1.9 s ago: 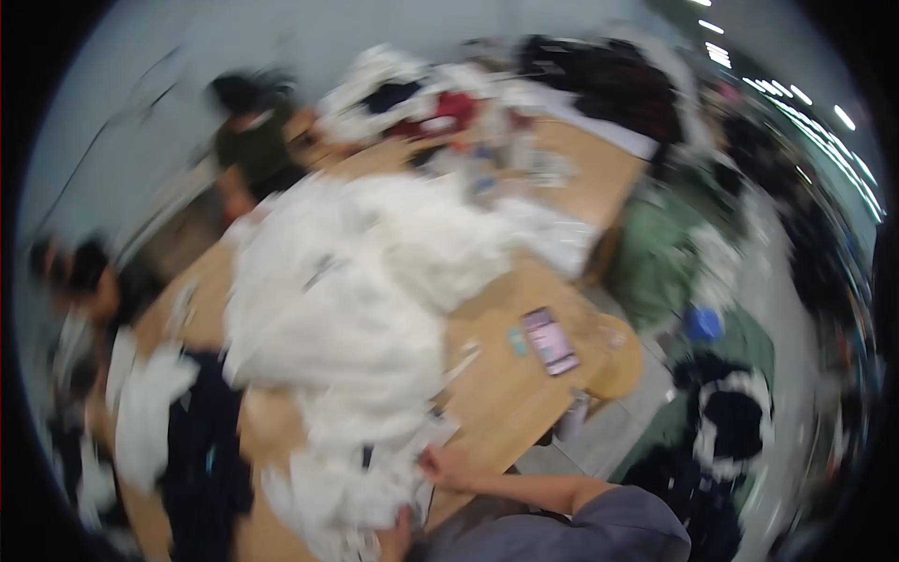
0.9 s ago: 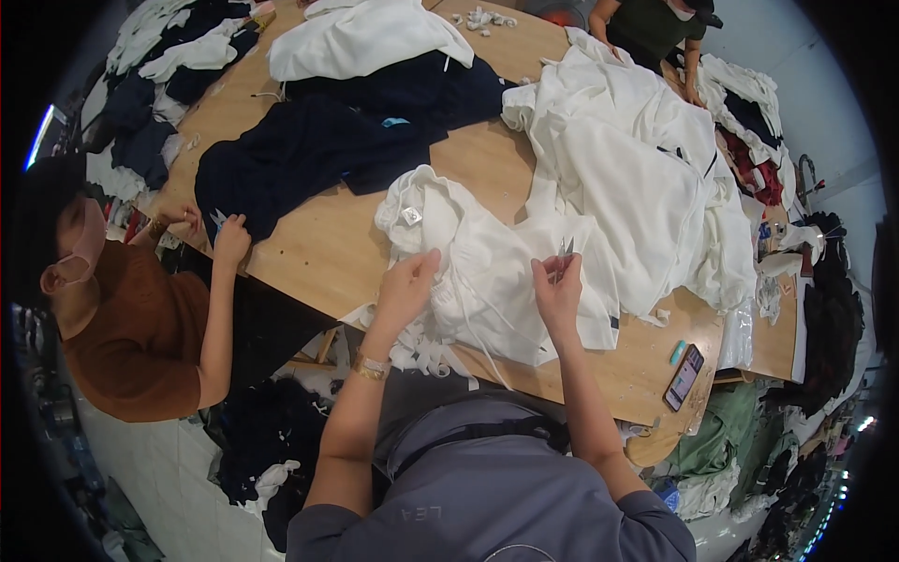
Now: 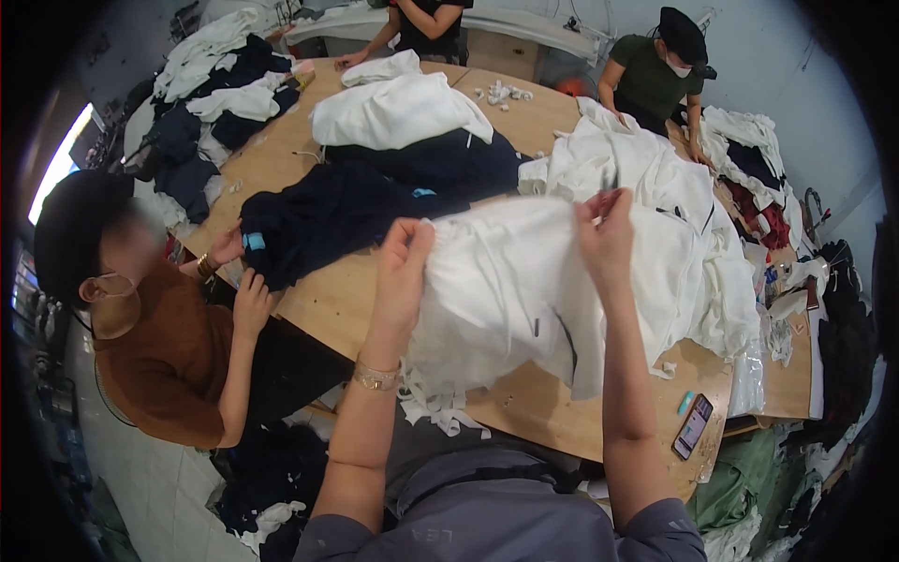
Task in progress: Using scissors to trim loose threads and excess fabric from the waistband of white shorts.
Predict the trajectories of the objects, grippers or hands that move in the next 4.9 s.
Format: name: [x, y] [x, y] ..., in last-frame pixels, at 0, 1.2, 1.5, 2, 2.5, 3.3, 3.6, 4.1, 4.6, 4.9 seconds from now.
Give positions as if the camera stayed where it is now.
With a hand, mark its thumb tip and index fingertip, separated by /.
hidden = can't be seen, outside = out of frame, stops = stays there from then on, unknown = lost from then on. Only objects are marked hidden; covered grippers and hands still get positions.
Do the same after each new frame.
white shorts with dark side stripe: [503, 292] [516, 318] [518, 324] [521, 323] [519, 324] [523, 322] [521, 332] [518, 328] [520, 334] [518, 327]
small metal thread snips: [612, 190] [547, 289] [529, 313] [530, 314] [536, 320] [542, 314] [539, 316] [536, 321] [534, 318] [570, 294]
left hand: [428, 230]/[430, 233] [503, 312]/[503, 275] [516, 320]/[514, 286] [520, 327]/[525, 293] [510, 314]/[512, 272] [521, 312]/[519, 281] [521, 318]/[521, 293] [513, 315]/[517, 300] [520, 322]/[525, 304] [510, 322]/[513, 297]
right hand: [582, 203]/[604, 205] [538, 307]/[553, 313] [524, 327]/[546, 323] [526, 327]/[549, 325] [539, 311]/[551, 303] [530, 310]/[536, 307] [537, 315]/[534, 316] [531, 329]/[549, 323] [530, 332]/[551, 321] [552, 309]/[561, 306]

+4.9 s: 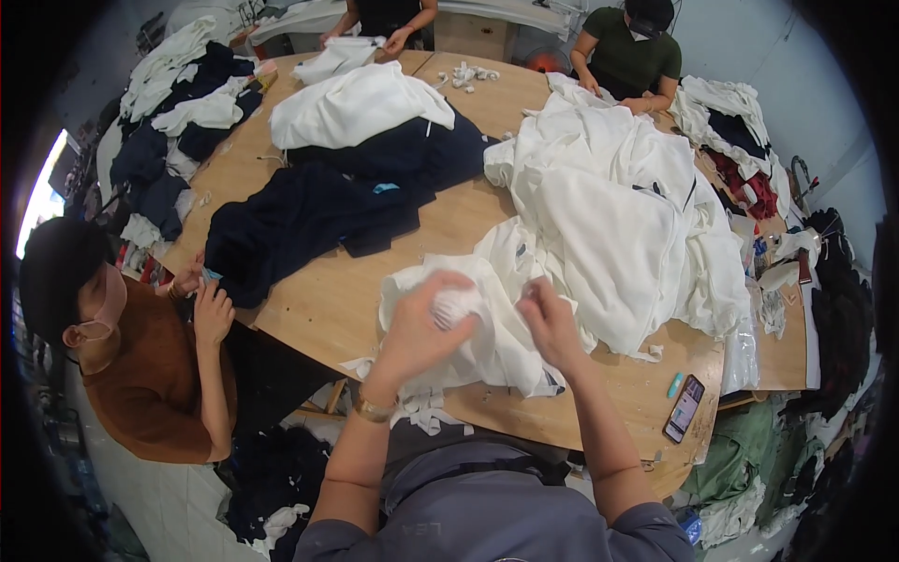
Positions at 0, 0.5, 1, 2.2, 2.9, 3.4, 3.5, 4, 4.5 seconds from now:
white shorts with dark side stripe: [478, 326] [455, 319] [468, 313] [457, 305] [463, 305] stops
small metal thread snips: [534, 284] [530, 373] [616, 250] [512, 306] [515, 305] [467, 336] stops
left hand: [469, 322]/[470, 295] [356, 325]/[336, 288] [411, 317]/[409, 325] [411, 295]/[420, 278] [437, 315]/[431, 293] [438, 315]/[435, 290] [440, 317]/[435, 289] stops
right hand: [515, 302]/[526, 298] [508, 376]/[535, 360] [585, 253]/[602, 258] [469, 326]/[491, 321] [483, 315]/[499, 312] [463, 349]/[485, 340] stops

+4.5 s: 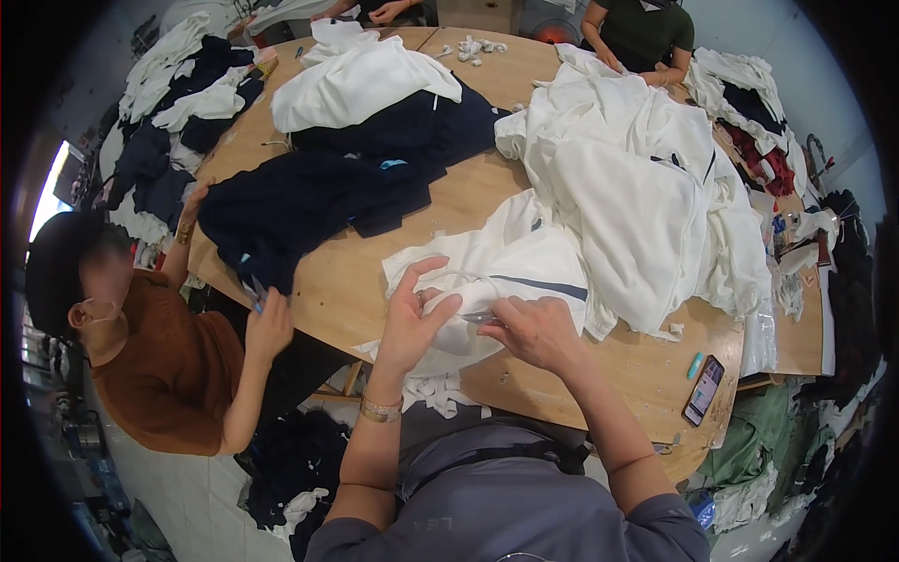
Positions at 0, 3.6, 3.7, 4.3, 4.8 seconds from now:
white shorts with dark side stripe: [480, 284] [464, 292] [462, 291] [463, 286] [464, 284]
small metal thread snips: [483, 318] [587, 319] [588, 318] [544, 332] [535, 323]
left hand: [460, 301]/[448, 264] [475, 275]/[501, 280] [473, 278]/[501, 285] [494, 308]/[515, 307] [495, 305]/[508, 298]
right hand: [485, 333]/[506, 317] [549, 317]/[551, 317] [552, 314]/[554, 314] [525, 320]/[525, 309] [527, 334]/[539, 325]

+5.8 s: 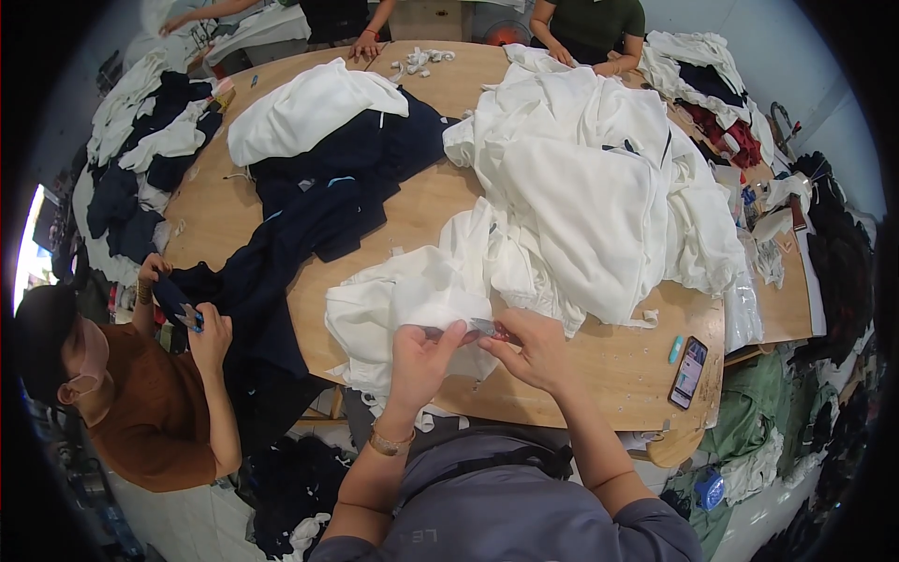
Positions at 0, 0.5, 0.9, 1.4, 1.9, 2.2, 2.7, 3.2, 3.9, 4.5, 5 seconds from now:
small metal thread snips: [486, 329] [492, 323] [489, 323] [493, 326] [488, 326] [495, 323] [509, 317] [543, 280] [537, 290] [493, 324] [516, 327]
left hand: [459, 324]/[468, 317] [448, 313]/[464, 303] [452, 314]/[467, 301] [450, 313]/[464, 300] [452, 317]/[463, 300] [452, 315]/[466, 306] [452, 316]/[473, 311] [462, 332]/[445, 299] [441, 299]/[455, 311] [440, 310]/[448, 321] [441, 309]/[450, 318]
right hand: [485, 343]/[504, 333] [489, 334]/[506, 326] [488, 335]/[508, 327] [489, 336]/[508, 329] [484, 338]/[506, 333] [486, 335]/[510, 333] [492, 329]/[512, 324] [508, 302]/[528, 302] [509, 298]/[527, 300] [490, 340]/[508, 334] [503, 318]/[515, 313]

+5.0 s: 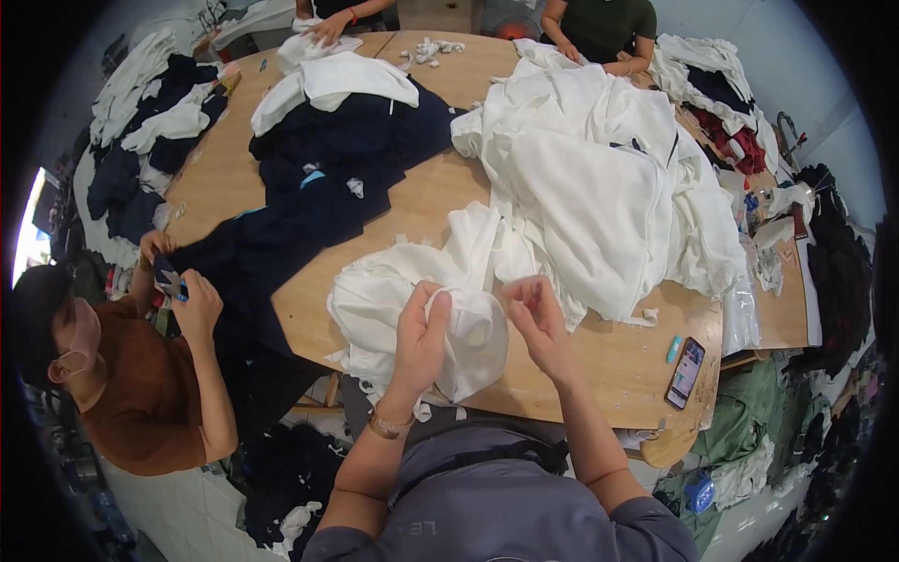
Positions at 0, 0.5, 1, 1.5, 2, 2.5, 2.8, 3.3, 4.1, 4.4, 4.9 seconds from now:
white shorts with dark side stripe: [427, 301] [429, 306] [439, 313] [432, 319] [428, 317] [424, 323] [425, 323] [424, 320] [444, 330] [451, 331] [452, 331]
small metal thread snips: [519, 318] [540, 321] [588, 301] [514, 220] [469, 344] [462, 308] [467, 307] [486, 317] [561, 268] [553, 279] [509, 309]
left hand: [445, 296]/[454, 306] [451, 313]/[448, 311] [396, 335]/[386, 320] [451, 406]/[448, 396] [428, 297]/[439, 288] [420, 312]/[437, 300] [418, 309]/[425, 291] [427, 303]/[431, 277] [485, 296]/[491, 306] [455, 270]/[464, 281] [457, 267]/[465, 274]
right hand: [507, 308]/[519, 304] [509, 323]/[535, 316] [557, 309]/[573, 308] [490, 235]/[515, 229] [450, 346]/[455, 329] [442, 317]/[453, 294] [454, 317]/[465, 306] [467, 328]/[476, 303] [524, 308]/[544, 290] [533, 283]/[545, 284] [496, 320]/[516, 312]

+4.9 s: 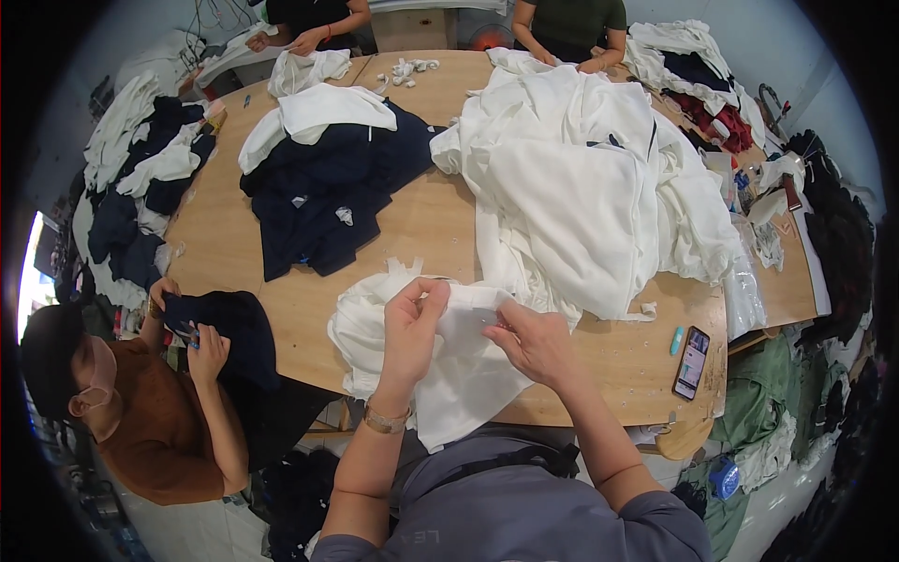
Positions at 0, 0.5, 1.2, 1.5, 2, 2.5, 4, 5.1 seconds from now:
white shorts with dark side stripe: [442, 348] [443, 351] [442, 353] [439, 350] [428, 347] [428, 343] [424, 341] [427, 348]
small metal thread snips: [497, 322] [495, 314] [512, 298] [479, 317] [477, 365] [477, 366] [481, 336] [487, 310]
left hand: [442, 286]/[451, 292] [445, 289]/[453, 297] [446, 289]/[453, 296] [435, 297]/[436, 310] [431, 311]/[436, 312] [406, 314]/[421, 299] [460, 343]/[444, 336] [360, 295]/[344, 286]
right hand: [485, 334]/[506, 323] [488, 329]/[509, 319] [491, 307]/[508, 290] [485, 321]/[487, 304] [481, 346]/[482, 342] [483, 346]/[486, 345] [476, 351]/[502, 348] [470, 308]/[495, 297]

